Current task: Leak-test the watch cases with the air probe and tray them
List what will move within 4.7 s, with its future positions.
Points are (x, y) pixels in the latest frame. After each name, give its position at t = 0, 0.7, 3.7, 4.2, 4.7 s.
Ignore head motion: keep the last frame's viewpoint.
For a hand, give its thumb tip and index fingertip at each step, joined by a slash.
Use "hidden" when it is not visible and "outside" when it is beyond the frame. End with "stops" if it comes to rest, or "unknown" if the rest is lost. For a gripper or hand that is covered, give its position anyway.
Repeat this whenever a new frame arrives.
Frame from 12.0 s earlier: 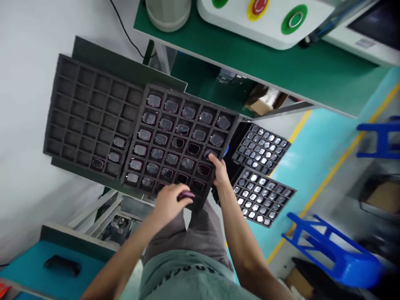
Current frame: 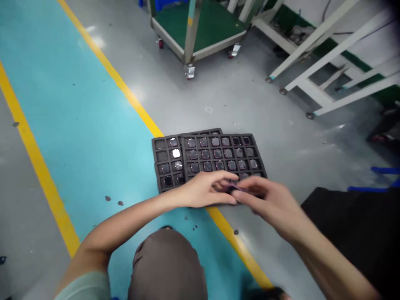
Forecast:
black foam tray of dark watch cases: (223, 165) (223, 165) hidden (275, 151) (275, 151)
purple watch case: (233, 187) (162, 152) hidden hidden hidden
left hand: (237, 205)/(241, 183) (161, 143)/(164, 141) unknown
right hand: (214, 183)/(220, 183) (156, 150)/(159, 150) unknown

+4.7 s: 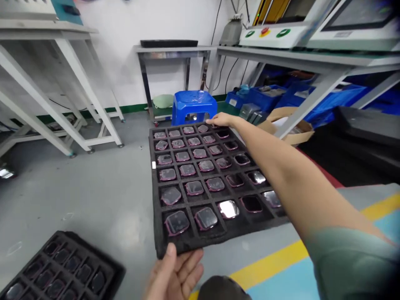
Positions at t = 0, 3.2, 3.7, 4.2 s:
black foam tray of pink watch cases: (209, 175) (203, 171) (106, 216) outside
left hand: (169, 238)/(185, 241) (168, 181)/(165, 174) (10, 295)/(36, 268) outside
right hand: (206, 122)/(210, 124) (236, 140)/(236, 147) unknown

